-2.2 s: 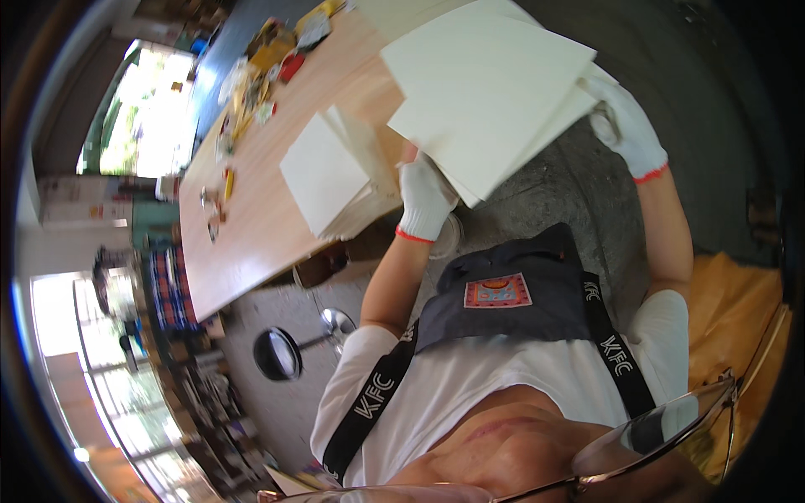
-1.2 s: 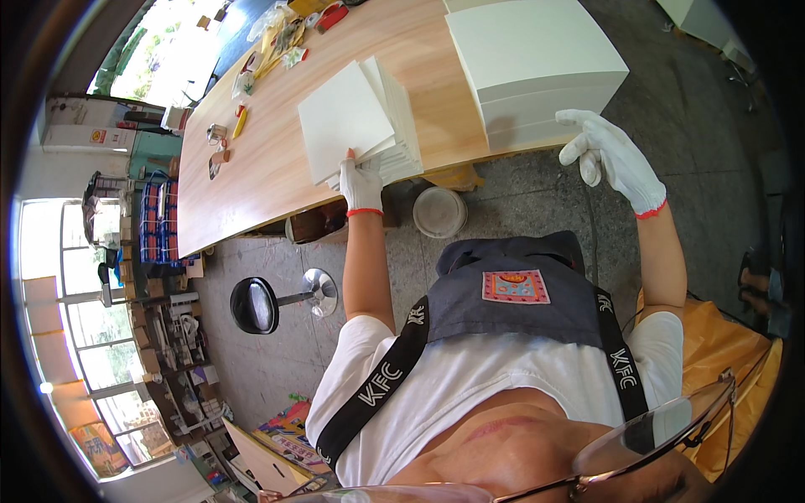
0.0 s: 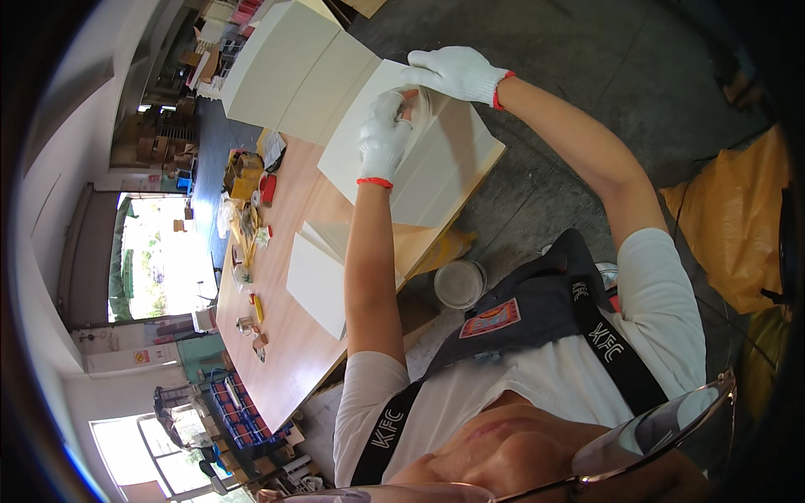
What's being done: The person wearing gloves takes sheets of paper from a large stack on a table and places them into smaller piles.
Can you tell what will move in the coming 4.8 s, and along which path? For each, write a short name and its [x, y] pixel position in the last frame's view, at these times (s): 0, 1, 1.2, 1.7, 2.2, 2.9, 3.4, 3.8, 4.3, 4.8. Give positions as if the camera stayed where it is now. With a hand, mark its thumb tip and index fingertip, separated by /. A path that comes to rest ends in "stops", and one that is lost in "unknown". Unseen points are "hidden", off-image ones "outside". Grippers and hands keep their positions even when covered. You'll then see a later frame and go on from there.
left hand: [407, 112]/[408, 94] [416, 114]/[410, 95] [407, 109]/[404, 88] [422, 118]/[410, 98] [402, 109]/[401, 79] [423, 119]/[410, 90] [419, 115]/[416, 83] [419, 103]/[414, 84] [421, 109]/[412, 88] [424, 108]/[402, 78]
right hand: [407, 79]/[428, 76] [421, 70]/[424, 73] [420, 71]/[426, 74] [422, 71]/[426, 72] [437, 90]/[453, 78] [423, 71]/[437, 82] [437, 74]/[459, 75] [430, 96]/[445, 81] [423, 72]/[431, 81] [422, 72]/[437, 82]

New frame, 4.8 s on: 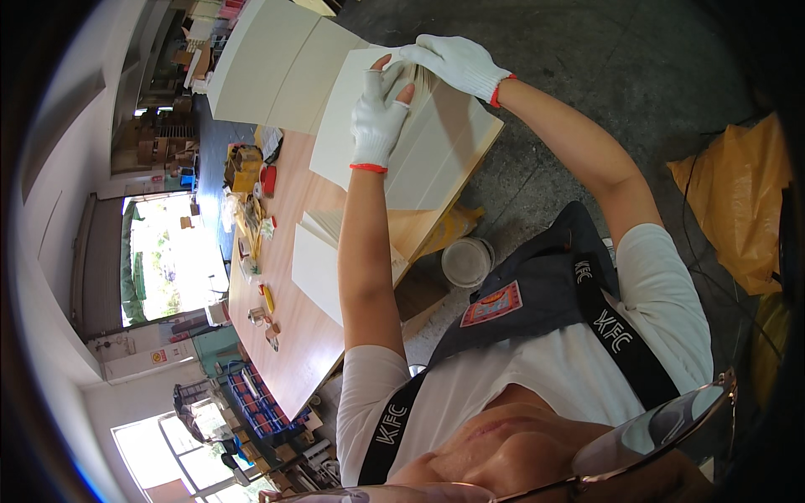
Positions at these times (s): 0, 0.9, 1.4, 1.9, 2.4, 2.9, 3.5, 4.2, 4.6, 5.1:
batch of white paper sheets: [356, 116] [360, 115] [363, 114] [361, 117] [362, 116] [364, 115] [360, 118] [405, 170] [311, 262] [318, 278]
left hand: [414, 89]/[389, 60] [418, 93]/[404, 73] [414, 90]/[407, 64] [406, 88]/[410, 74] [420, 94]/[408, 73] [419, 95]/[410, 74] [415, 91]/[408, 59] [390, 223]/[399, 200] [350, 291]/[338, 283] [340, 290]/[334, 289]
right hand: [408, 53]/[427, 61] [411, 55]/[418, 60] [416, 56]/[429, 57] [419, 57]/[430, 59] [421, 55]/[434, 60] [421, 54]/[432, 60] [420, 39]/[425, 63] [462, 81]/[455, 87] [434, 122]/[428, 128] [444, 136]/[433, 145]

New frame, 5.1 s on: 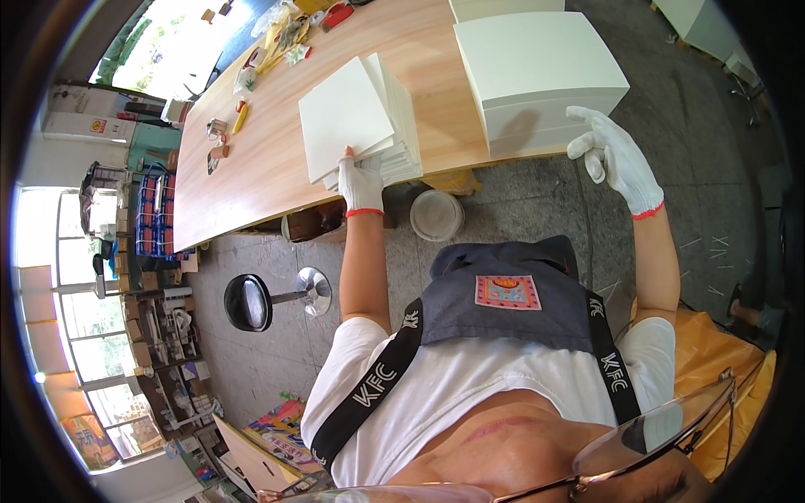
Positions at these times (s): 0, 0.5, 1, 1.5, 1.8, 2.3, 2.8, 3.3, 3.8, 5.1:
left hand: [349, 148]/[340, 144] [488, 150]/[496, 121] [563, 58]/[571, 49] [578, 72]/[582, 54] [580, 59]/[590, 45] [579, 74]/[583, 53] [580, 74]/[584, 58] [581, 63]/[590, 54] [579, 78]/[586, 57] [584, 77]/[589, 57]
right hand: [595, 118]/[571, 114] [647, 95]/[635, 90] [597, 62]/[615, 68] [617, 51]/[604, 57] [609, 53]/[603, 55] [609, 56]/[604, 52] [604, 62]/[602, 49] [612, 53]/[607, 59] [613, 53]/[608, 60] [613, 58]/[602, 55]

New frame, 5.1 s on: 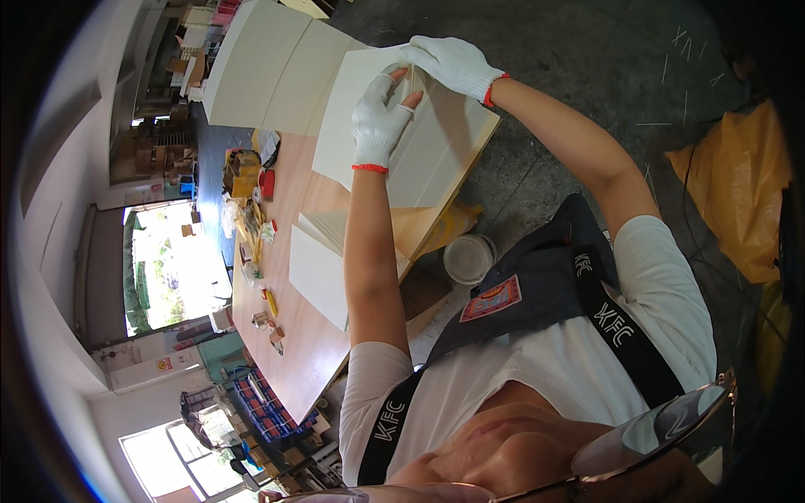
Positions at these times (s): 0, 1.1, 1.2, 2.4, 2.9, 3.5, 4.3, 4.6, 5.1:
batch of white paper sheets: [358, 117] [360, 116] [361, 115] [361, 117] [363, 116] [362, 119] [375, 206] [307, 274] [316, 278]
left hand: [415, 93]/[403, 72] [401, 86]/[398, 68] [403, 85]/[400, 68] [414, 92]/[404, 76] [415, 94]/[403, 76] [417, 93]/[392, 64] [381, 265]/[366, 250] [339, 295]/[328, 295] [335, 298]/[334, 294]
right hand: [410, 53]/[409, 56] [409, 55]/[417, 57] [411, 52]/[420, 56] [416, 58]/[425, 62] [416, 59]/[425, 62] [400, 67]/[400, 86] [453, 100]/[447, 110] [448, 133]/[440, 142] [452, 133]/[444, 146]

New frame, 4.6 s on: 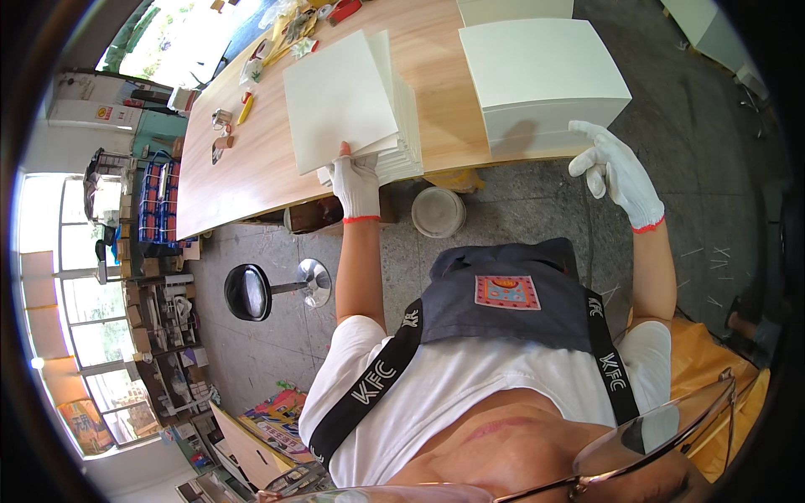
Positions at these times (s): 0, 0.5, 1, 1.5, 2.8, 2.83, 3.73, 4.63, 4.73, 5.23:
left hand: [346, 148]/[334, 140] [336, 148]/[335, 143] [495, 133]/[503, 105] [571, 67]/[576, 60] [583, 79]/[592, 63] [583, 77]/[592, 63] [582, 75]/[588, 65] [583, 80]/[601, 64] [585, 74]/[598, 58] [585, 81]/[592, 64]
right hand: [599, 134]/[574, 127] [598, 135]/[572, 132] [646, 111]/[632, 108] [599, 74]/[616, 76] [611, 64]/[606, 64] [611, 64]/[607, 64] [613, 63]/[610, 70] [604, 85]/[614, 87] [602, 82]/[611, 79] [614, 65]/[606, 72]

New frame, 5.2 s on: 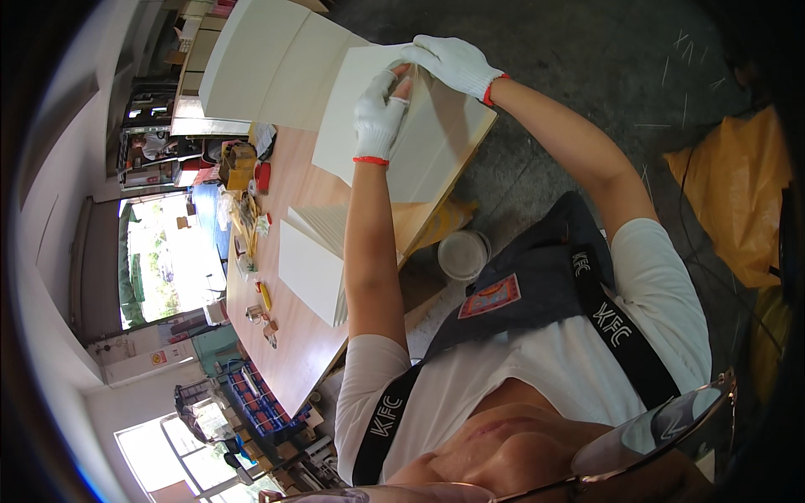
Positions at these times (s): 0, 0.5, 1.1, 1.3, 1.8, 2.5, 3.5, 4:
batch of white paper sheets: [358, 113] [360, 112] [361, 113] [360, 113] [360, 113] [359, 113] [361, 114] [383, 117]
left hand: [413, 89]/[404, 69] [408, 86]/[400, 66] [417, 90]/[408, 78] [403, 82]/[402, 68] [420, 91]/[407, 73] [408, 84]/[410, 76] [414, 91]/[405, 62] [427, 185]/[430, 165]
right hand: [409, 53]/[419, 60] [411, 53]/[421, 60] [415, 53]/[425, 57] [413, 54]/[426, 58] [416, 52]/[427, 57] [417, 58]/[426, 59] [421, 41]/[429, 54] [429, 72]/[420, 69]

